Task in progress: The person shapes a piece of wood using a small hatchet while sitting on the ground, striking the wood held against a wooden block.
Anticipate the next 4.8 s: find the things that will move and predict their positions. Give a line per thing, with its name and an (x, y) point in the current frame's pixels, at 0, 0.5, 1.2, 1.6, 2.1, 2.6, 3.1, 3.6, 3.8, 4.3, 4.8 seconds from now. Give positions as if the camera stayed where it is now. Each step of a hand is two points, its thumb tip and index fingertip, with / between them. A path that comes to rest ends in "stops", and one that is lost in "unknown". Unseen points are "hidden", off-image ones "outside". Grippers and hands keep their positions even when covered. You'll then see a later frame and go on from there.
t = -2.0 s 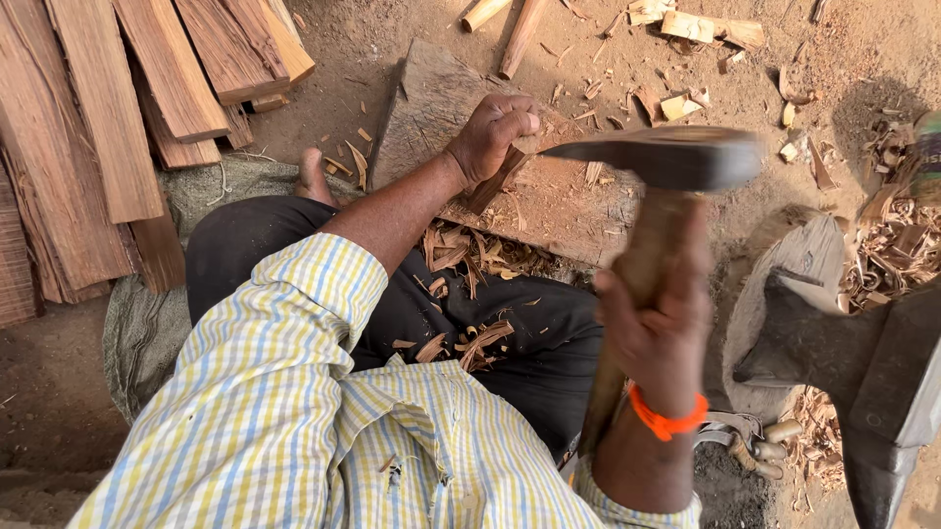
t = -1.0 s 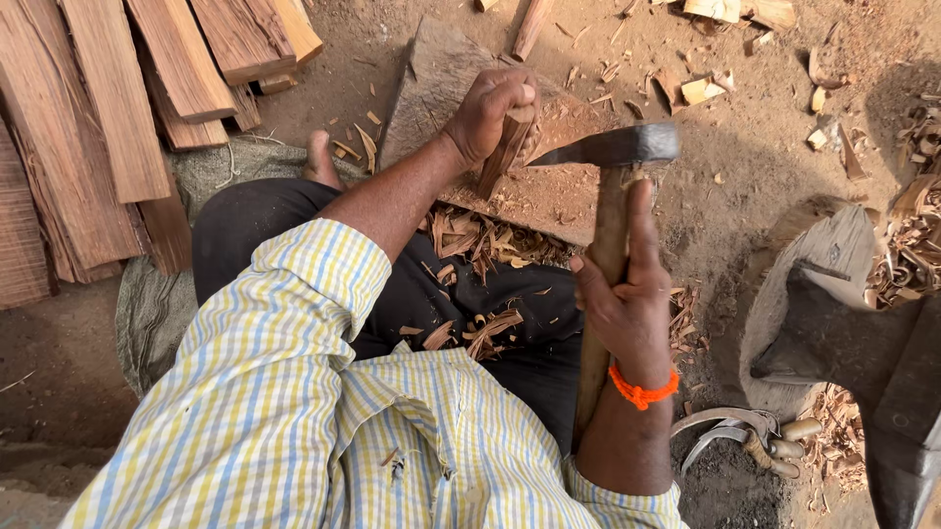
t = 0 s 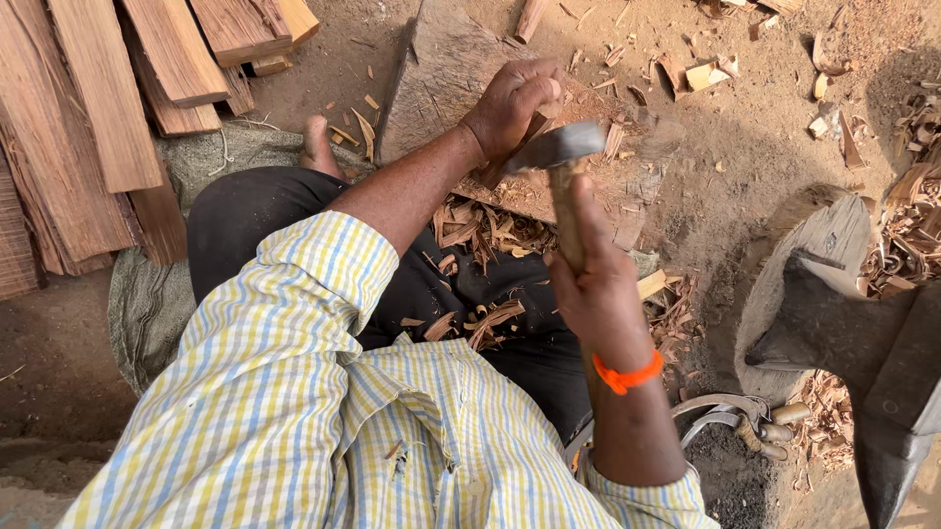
small hatchet (adze) with wooden handle: (568, 213) (691, 239) (545, 222) (572, 232) (601, 246) (616, 196) (618, 169) (594, 167) (587, 181) (607, 211) (612, 216)
short reddish-brown wood piece: (515, 144) (514, 147) (521, 136) (518, 142) (537, 165) (472, 149) (452, 222) (445, 209) (454, 162) (514, 71) (507, 90)
left hand: (552, 83)/(543, 101) (548, 80)/(540, 98) (549, 73)/(546, 94) (544, 77)/(543, 98) (574, 177)/(550, 136) (459, 101)/(483, 99) (424, 167)/(472, 143) (425, 142)/(474, 153) (443, 79)/(496, 102) outside/(550, 25) (536, 52)/(522, 33)
right hand: (555, 256)/(580, 174) (611, 263)/(697, 198) (547, 263)/(588, 194) (562, 279)/(612, 214) (577, 275)/(635, 212) (590, 225)/(651, 157) (595, 208)/(653, 141) (562, 208)/(622, 146) (555, 217)/(617, 154) (570, 238)/(640, 172) (573, 242)/(646, 176)

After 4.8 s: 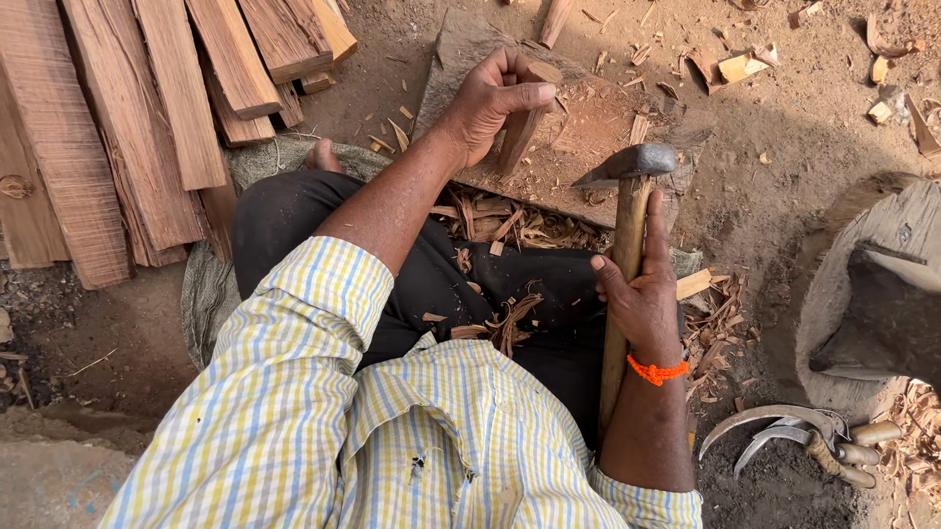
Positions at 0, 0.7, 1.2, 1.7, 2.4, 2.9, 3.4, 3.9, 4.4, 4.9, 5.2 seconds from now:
small hatchet (adze) with wooden handle: (631, 232) (633, 234) (633, 232) (628, 221) (615, 194) (683, 217) (610, 213) (635, 211) (626, 204) (561, 205) (612, 195)
short reddish-brown wood piece: (522, 125) (505, 129) (507, 135) (508, 143) (503, 153) (505, 148) (507, 148) (502, 150) (508, 147) (502, 151) (522, 135)
left hand: (545, 90)/(532, 75) (507, 46)/(526, 84) (519, 57)/(530, 92) (529, 80)/(529, 96) (537, 87)/(527, 111) (529, 72)/(532, 111) (532, 84)/(528, 109) (530, 85)/(527, 113) (532, 85)/(529, 113) (531, 84)/(532, 112) (540, 89)/(538, 107)
right hand: (595, 259)/(661, 192) (597, 261)/(664, 195) (597, 261)/(664, 193) (594, 265)/(661, 181) (583, 234)/(652, 143) (631, 265)/(736, 187) (581, 258)/(640, 167) (606, 256)/(684, 160) (602, 250)/(676, 158) (549, 256)/(571, 173) (580, 231)/(647, 142)

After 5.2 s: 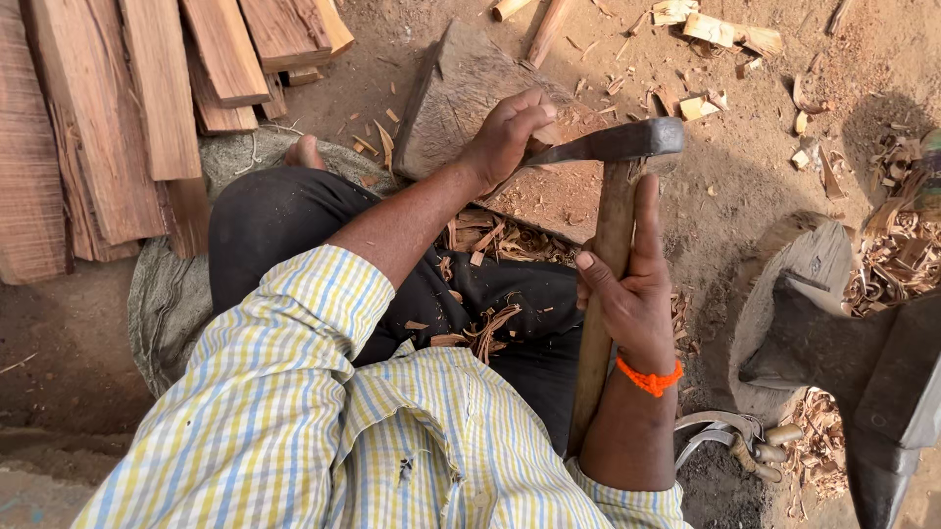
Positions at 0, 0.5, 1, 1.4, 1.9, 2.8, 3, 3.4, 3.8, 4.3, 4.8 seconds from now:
small hatchet (adze) with wooden handle: (615, 223) (703, 273) (695, 259) (584, 253) (592, 250) (660, 249) (588, 231) (645, 241) (703, 249) (709, 249) (689, 251)
short reddish-brown wood piece: (522, 153) (513, 158) (512, 158) (516, 165) (528, 108) (509, 161) (503, 168) (506, 162) stops
left hand: (546, 111)/(540, 128) (533, 109)/(536, 132) (535, 109)/(523, 132) (566, 128)/(541, 134) (542, 152)/(557, 83) (542, 115)/(533, 131) (541, 120)/(531, 135) (544, 122)/(533, 135) (548, 124)/(537, 138) (548, 120)/(535, 133) (541, 117)/(531, 133)
right hand: (582, 254)/(652, 177) (633, 306)/(773, 248) (610, 277)/(699, 212) (563, 280)/(610, 214) (565, 284)/(616, 217) (610, 286)/(702, 214) (570, 267)/(639, 186) (603, 274)/(705, 204) (635, 275)/(772, 221) (642, 278)/(762, 216) (623, 284)/(739, 211)

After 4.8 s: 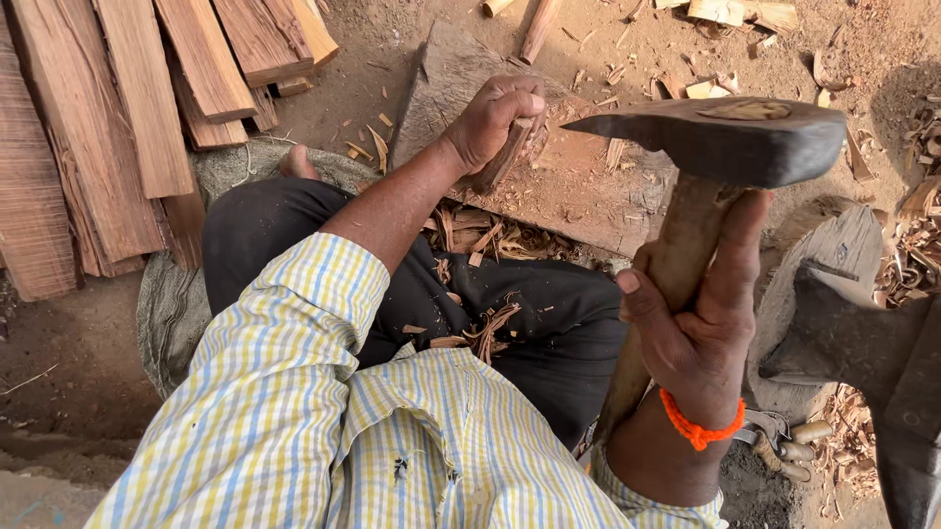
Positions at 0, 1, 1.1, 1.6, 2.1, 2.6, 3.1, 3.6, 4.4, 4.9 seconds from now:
small hatchet (adze) with wooden handle: (688, 240) (709, 233) (587, 217) (582, 219) (580, 221) (566, 223) (568, 224) (567, 228) (589, 228) (620, 233)
left hand: (534, 104)/(526, 121) (541, 104)/(530, 125) (545, 103)/(535, 124) (547, 103)/(536, 122) (548, 107)/(538, 127) (547, 102)/(537, 122) (550, 98)/(541, 119) (551, 91)/(536, 112) (544, 95)/(536, 115) (535, 95)/(526, 115)
right hand: (621, 276)/(739, 195) (631, 265)/(765, 186) (591, 254)/(676, 166) (598, 257)/(689, 174) (557, 264)/(604, 169) (545, 257)/(585, 173) (556, 260)/(593, 169) (552, 264)/(592, 173) (561, 263)/(613, 180) (587, 270)/(650, 182)

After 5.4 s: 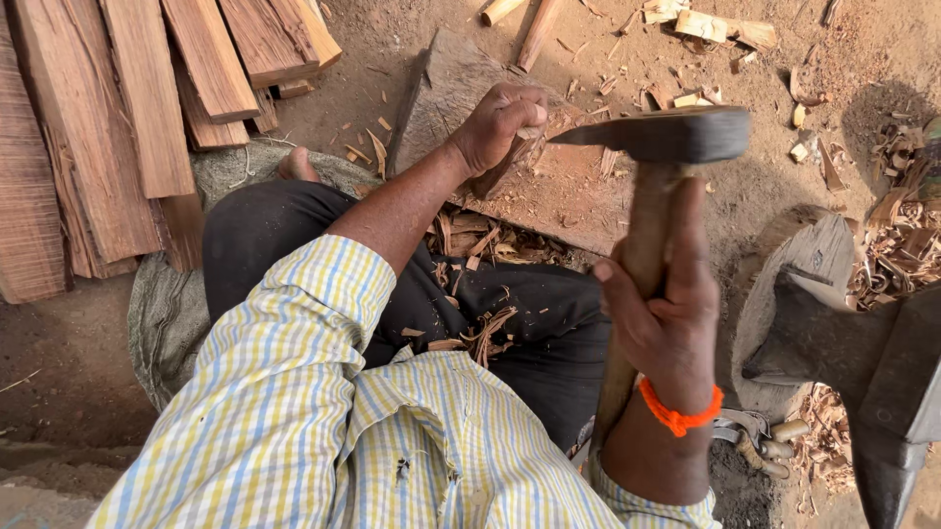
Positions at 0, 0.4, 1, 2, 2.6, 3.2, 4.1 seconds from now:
small hatchet (adze) with wooden handle: (648, 231) (598, 221) (661, 233) (656, 232) (633, 238) (543, 235) (542, 241)
left hand: (540, 112)/(524, 130) (546, 108)/(535, 127) (547, 104)/(533, 124) (542, 97)/(528, 115) stops
right hand: (607, 265)/(696, 181) (573, 254)/(631, 167) (616, 268)/(720, 186) (608, 269)/(699, 184) (593, 268)/(668, 194) (530, 276)/(557, 192) (530, 279)/(557, 200)

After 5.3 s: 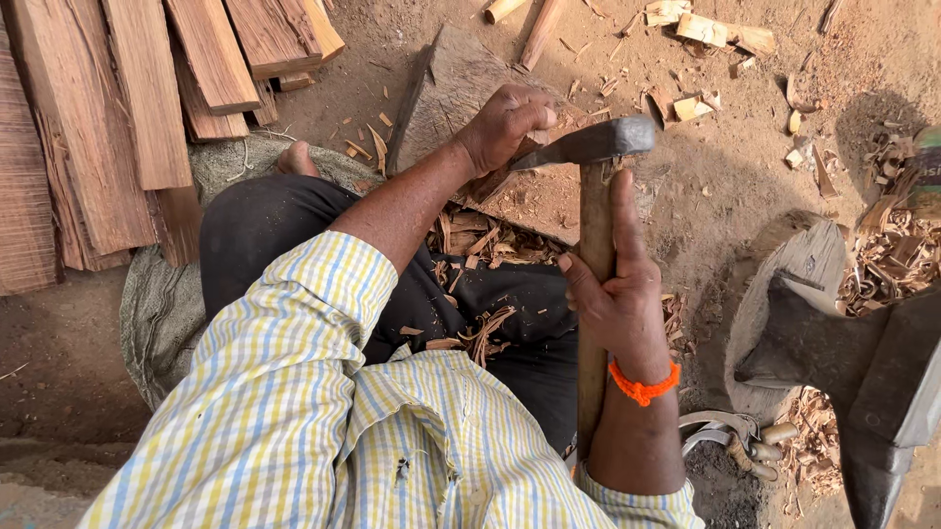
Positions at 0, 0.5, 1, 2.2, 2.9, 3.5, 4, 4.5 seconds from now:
small hatchet (adze) with wooden handle: (594, 223) (591, 229) (623, 223) (585, 238) (631, 230) (680, 237) (681, 238) (670, 235)
left hand: (552, 115)/(538, 135) (559, 120)/(542, 140) (555, 118)/(540, 141) (561, 133)/(538, 123) (546, 119)/(534, 129) stops
right hand: (568, 263)/(627, 174) (565, 265)/(621, 180) (593, 240)/(663, 170) (559, 270)/(608, 195) (592, 263)/(667, 177) (630, 269)/(742, 203) (629, 272)/(744, 204) (622, 269)/(736, 198)

